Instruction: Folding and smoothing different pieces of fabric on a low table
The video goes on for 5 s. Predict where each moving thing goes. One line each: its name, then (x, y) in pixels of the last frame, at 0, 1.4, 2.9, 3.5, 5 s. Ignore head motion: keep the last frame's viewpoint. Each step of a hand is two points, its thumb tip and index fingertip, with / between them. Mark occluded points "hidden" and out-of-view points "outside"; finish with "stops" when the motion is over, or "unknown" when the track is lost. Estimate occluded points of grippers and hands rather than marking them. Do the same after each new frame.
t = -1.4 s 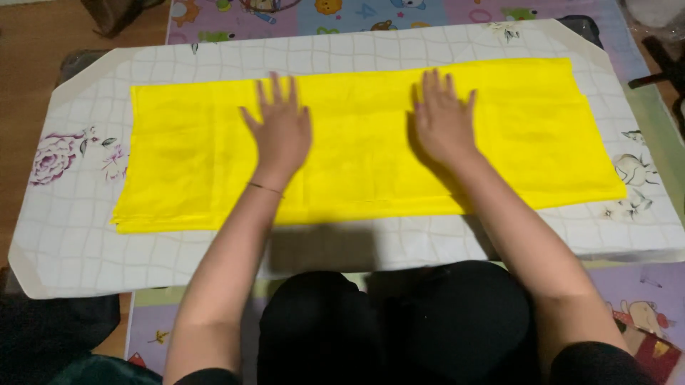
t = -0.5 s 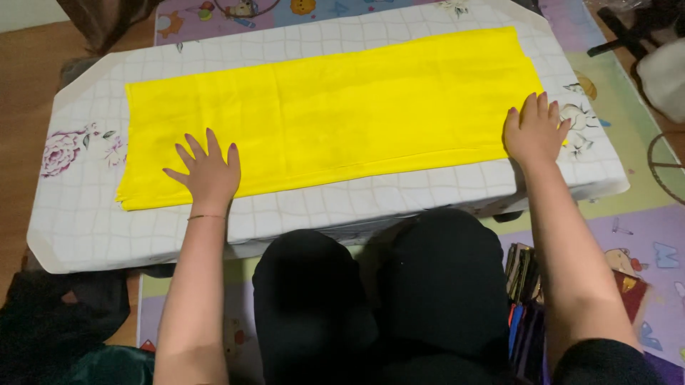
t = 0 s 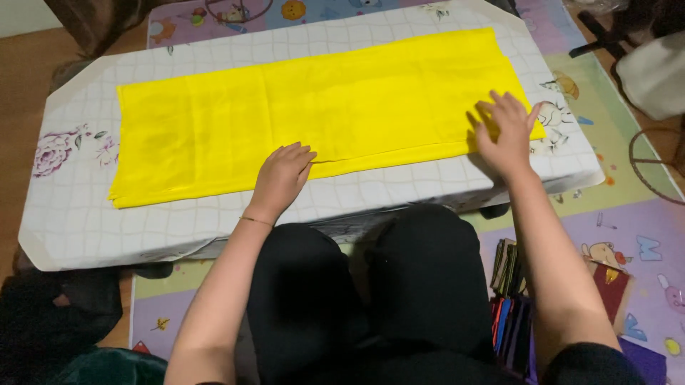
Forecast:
yellow fabric with gold trim: (321, 118) (314, 126) (272, 127) (273, 118) (280, 129)
left hand: (311, 165)/(317, 152) (436, 177)/(431, 135) (369, 109)/(363, 106) (358, 111)/(341, 66) (386, 125)/(375, 100)
right hand: (478, 123)/(481, 104) (516, 130)/(537, 126) (410, 120)/(410, 107) (394, 131)/(400, 109) (432, 104)/(449, 100)

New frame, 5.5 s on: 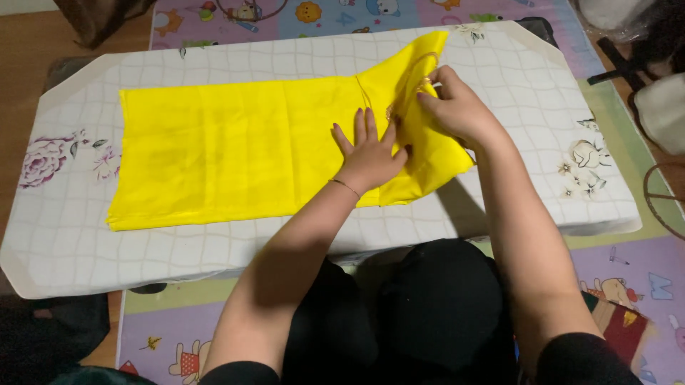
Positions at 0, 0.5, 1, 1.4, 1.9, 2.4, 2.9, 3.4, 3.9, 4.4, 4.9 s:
yellow fabric with gold trim: (291, 144) (249, 145) (246, 147) (247, 148) (250, 147) (249, 143) (252, 142) (255, 142) (255, 142) (255, 141) (315, 139)
left hand: (400, 149)/(389, 124) (287, 85)/(299, 92) (291, 106)/(292, 117) (289, 106)/(296, 110) (304, 84)/(309, 102) (312, 93)/(293, 73) (315, 103)/(302, 78) (319, 106)/(308, 76) (323, 105)/(309, 86) (321, 109)/(305, 90) (370, 122)/(361, 91)
right hand: (423, 97)/(428, 87) (298, 137)/(302, 123) (312, 216)/(302, 170) (361, 198)/(317, 182) (358, 202)/(320, 180) (345, 213)/(318, 175) (360, 65)/(356, 64) (367, 61)/(368, 50) (351, 95)/(357, 74) (352, 115)/(366, 113) (426, 94)/(430, 88)

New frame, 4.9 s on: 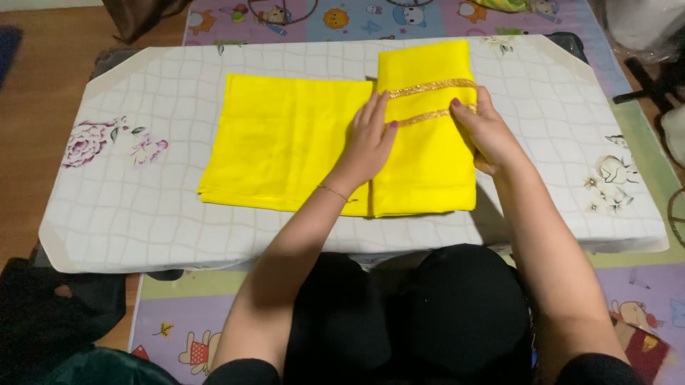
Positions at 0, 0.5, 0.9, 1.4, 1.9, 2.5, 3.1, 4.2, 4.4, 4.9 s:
yellow fabric with gold trim: (340, 139) (357, 151) (356, 156) (353, 155) (352, 151) (391, 154) (385, 146) (372, 145) (356, 150) (352, 147)
left hand: (395, 126)/(388, 95) (418, 163)/(413, 135) (406, 161)/(403, 126) (413, 160)/(405, 129) (428, 121)/(437, 132) (514, 149)/(532, 129) (508, 143)/(474, 130) (311, 126)/(303, 93) (292, 136)/(280, 101) (257, 125)/(246, 101)
right hand: (453, 102)/(456, 96) (465, 142)/(471, 118) (468, 153)/(479, 145) (462, 153)/(474, 143) (468, 148)/(482, 137) (556, 156)/(545, 145) (553, 139)/(560, 119) (418, 207)/(418, 207) (406, 209)/(410, 211) (393, 212)/(404, 213)

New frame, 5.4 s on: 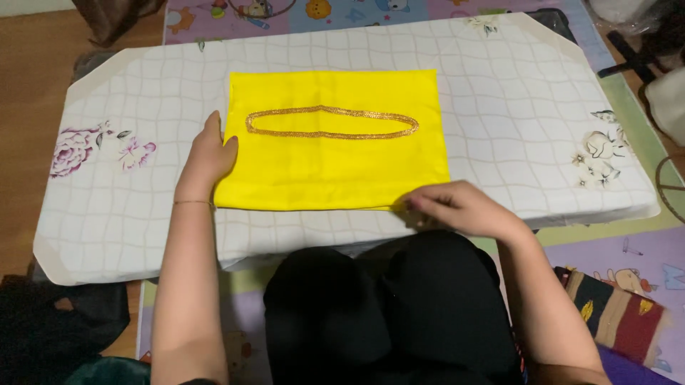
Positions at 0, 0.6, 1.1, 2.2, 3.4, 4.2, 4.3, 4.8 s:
yellow fabric with gold trim: (332, 139) (350, 138) (375, 146) stops
left hand: (230, 138)/(215, 117) (251, 136)/(244, 138) (324, 130)/(310, 97) (367, 159)/(371, 122) (342, 161)/(328, 135) (340, 158)/(327, 133) (341, 158)/(326, 133) (293, 137)/(268, 115)
right hand: (417, 200)/(405, 198) (445, 126)/(455, 133) (434, 118)/(440, 83) (372, 156)/(372, 128) (417, 157)/(423, 134) (416, 155)/(423, 133) (416, 155)/(423, 133) (435, 137)/(434, 127)

